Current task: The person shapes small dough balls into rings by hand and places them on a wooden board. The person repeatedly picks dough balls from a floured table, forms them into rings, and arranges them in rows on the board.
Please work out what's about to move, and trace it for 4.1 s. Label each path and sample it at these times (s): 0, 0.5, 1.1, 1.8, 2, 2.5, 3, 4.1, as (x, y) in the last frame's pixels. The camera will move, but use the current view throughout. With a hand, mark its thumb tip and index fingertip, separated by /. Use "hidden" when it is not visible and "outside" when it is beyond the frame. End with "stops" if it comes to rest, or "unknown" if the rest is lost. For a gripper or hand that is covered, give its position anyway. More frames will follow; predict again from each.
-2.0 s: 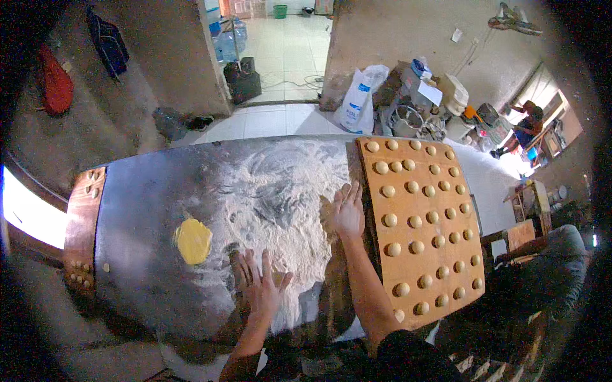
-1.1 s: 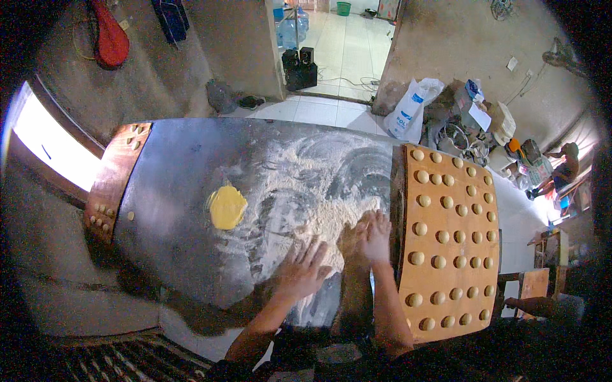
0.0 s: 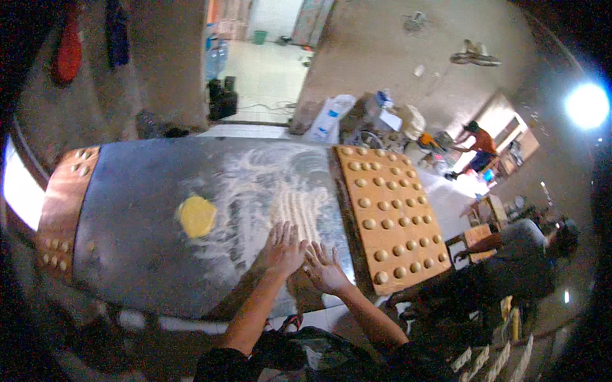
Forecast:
dough ball: (382, 277) (379, 277) (374, 280) (296, 255) stops
dough ball: (400, 272) (399, 266) (398, 259) (314, 248) stops
dough ball: (381, 255) (381, 255) (381, 255) (369, 248) (374, 254) (290, 230) stops
dough ball: (399, 250) (399, 250) (399, 250) (399, 250) (404, 249) (321, 227) (307, 226) (307, 226)
dough ball: (369, 223) (369, 223) (369, 223) (369, 223) (369, 223) (369, 223) (369, 224) (286, 211)
left hand: (303, 246)/(295, 227) (328, 246)/(327, 237) (379, 283)/(375, 277) (377, 260)/(374, 252) (377, 270)/(377, 262) (290, 235)/(286, 227) (366, 229)/(361, 225) (363, 207)/(356, 200)
right hand: (312, 270)/(310, 251) (373, 257)/(373, 250) (391, 266)/(388, 258) (395, 256)/(399, 251) (385, 259)/(390, 254) (311, 232)/(314, 228) (394, 235)/(398, 232) (368, 207)/(373, 202)

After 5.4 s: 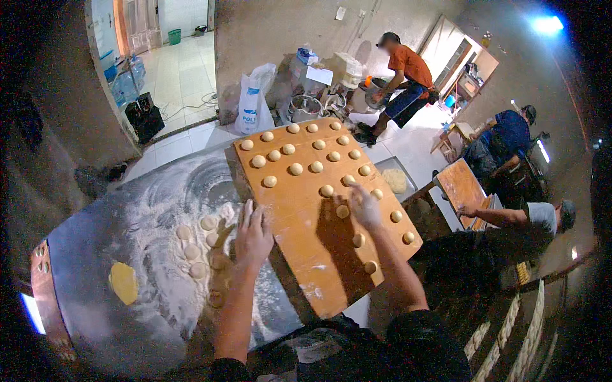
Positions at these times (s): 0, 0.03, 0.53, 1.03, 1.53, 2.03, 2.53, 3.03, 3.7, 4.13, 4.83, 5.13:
left hand: (261, 221)/(253, 206) (271, 218)/(263, 204) (280, 208)/(267, 192) (306, 201)/(297, 186) (329, 238)/(317, 219) (337, 253)/(324, 235) (374, 247)/(358, 228) (335, 191)/(321, 173) (312, 164)/(300, 146) (334, 161)/(327, 143) (299, 142)/(285, 125) (266, 157)/(249, 141)
right hand: (344, 196)/(344, 183) (361, 190)/(360, 180) (366, 166)/(364, 154) (335, 182)/(336, 166) (369, 207)/(362, 182) (379, 223)/(373, 201) (381, 213)/(387, 188) (355, 229)/(358, 200) (337, 192)/(341, 166) (358, 148)/(368, 129) (333, 138)/(339, 119) (320, 122)/(328, 103)

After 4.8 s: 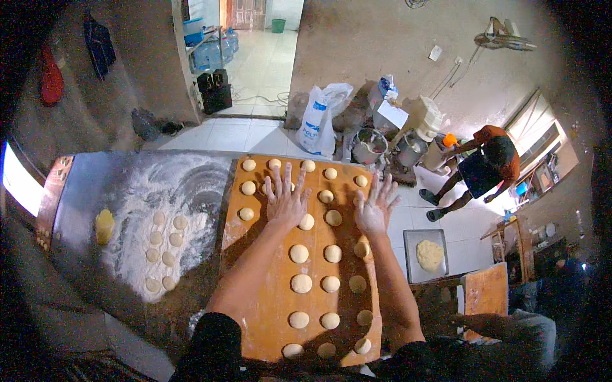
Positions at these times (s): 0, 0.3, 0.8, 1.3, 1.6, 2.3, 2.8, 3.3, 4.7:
left hand: (307, 186)/(297, 162) (266, 188)/(253, 164) (259, 158)/(247, 137) (268, 139)/(255, 122) (287, 137)/(276, 118) (290, 171)/(285, 151) (256, 190)/(244, 170) (304, 199)/(294, 176) (168, 221)/(157, 197)
right hand: (350, 197)/(369, 177) (340, 174)/(360, 153) (271, 172)/(281, 150) (292, 153)/(306, 137) (314, 157)/(326, 138) (338, 158)/(354, 139) (337, 173)/(353, 152) (304, 196)/(315, 171) (179, 244)/(184, 221)

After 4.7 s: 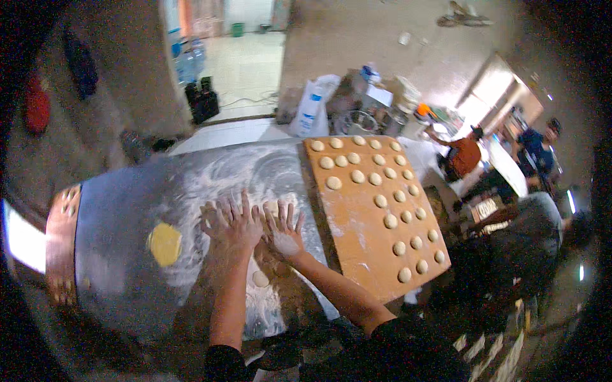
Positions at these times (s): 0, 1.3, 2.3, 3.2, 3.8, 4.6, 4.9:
white floured board: (507, 167) (507, 167) (306, 199) (111, 247) stops
dough ball: (390, 221) (390, 221) (390, 221) (390, 221) (391, 219) (296, 252) hidden
dough ball: (404, 275) (404, 275) (404, 275) (404, 275) (395, 278) (354, 260) hidden
left hand: (254, 211)/(239, 189) (295, 229)/(294, 219) (199, 292)/(219, 268) (117, 290)/(108, 288) (394, 226)/(390, 220) (309, 268)/(307, 256) (410, 219)/(406, 215)
right hand: (263, 233)/(268, 208) (429, 188)/(431, 186) (339, 239)/(329, 233) (334, 318)/(323, 312) (388, 286)/(392, 277) (354, 261)/(354, 248) (419, 256)/(420, 257)

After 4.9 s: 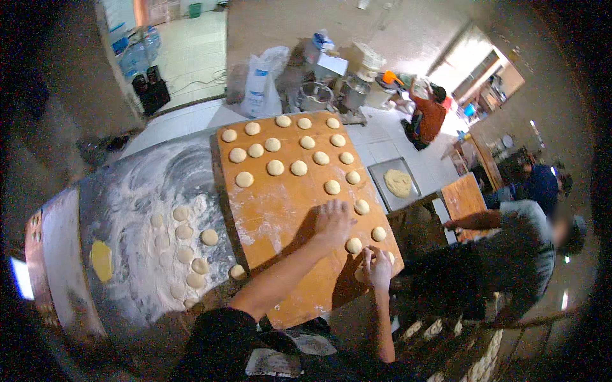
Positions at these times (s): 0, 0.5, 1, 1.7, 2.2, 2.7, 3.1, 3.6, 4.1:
dough ball: (332, 186) (332, 186) (332, 186) (348, 171) hidden hidden hidden hidden hidden
dough ball: (339, 212) (181, 254) hidden hidden hidden hidden hidden hidden hidden
left hand: (347, 215)/(344, 209) (196, 254)/(191, 251) (200, 241)/(198, 235) (354, 175)/(351, 168) (351, 177)/(351, 170) (158, 245)/(156, 237) (160, 251)/(159, 242) (176, 228)/(175, 219) (352, 184)/(348, 174)
right hand: (365, 255)/(368, 254) (234, 240)/(237, 228) (268, 241)/(270, 232) (364, 235)/(369, 227) (343, 212)/(348, 210) (189, 219)/(191, 211) (215, 192)/(215, 183) (220, 217)/(224, 204) (377, 260)/(385, 260)

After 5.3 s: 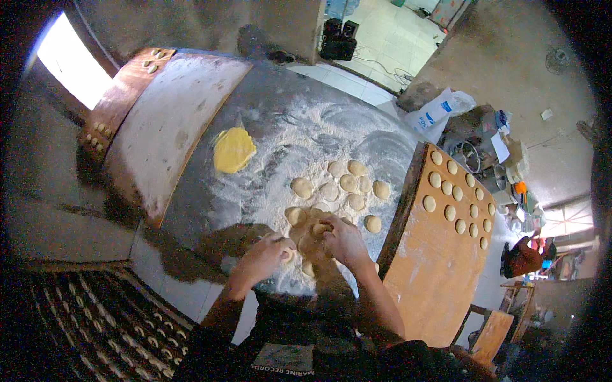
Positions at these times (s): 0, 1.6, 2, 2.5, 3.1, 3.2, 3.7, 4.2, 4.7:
dough ball: (449, 212) (426, 208) hidden hidden hidden hidden hidden hidden hidden
dough ball: (460, 226) (460, 226) (447, 211) (329, 164) hidden hidden hidden hidden hidden
dough ball: (473, 229) (467, 233) (479, 241) (376, 168) hidden hidden hidden hidden hidden
dough ball: (435, 180) (435, 180) (435, 180) (435, 180) (435, 180) (435, 180) (433, 179) (434, 181) (435, 200)
dough ball: (483, 243) (483, 243) (483, 243) (483, 243) (483, 243) (483, 243) (479, 241) (487, 235) (483, 223)
left hand: (289, 256)/(293, 247) (423, 216)/(423, 203) (447, 215)/(445, 208) (329, 177)/(325, 167) (283, 197)/(289, 185) (284, 187)/(289, 172) (432, 176)/(430, 162) (431, 185)/(429, 172) (436, 205)/(430, 194)
right hand: (324, 232)/(325, 219) (459, 229)/(459, 230) (474, 235)/(473, 235) (368, 164)/(367, 165) (319, 158)/(323, 144) (321, 158)/(325, 145) (474, 238)/(480, 243) (481, 227)/(479, 225) (490, 221)/(490, 220)

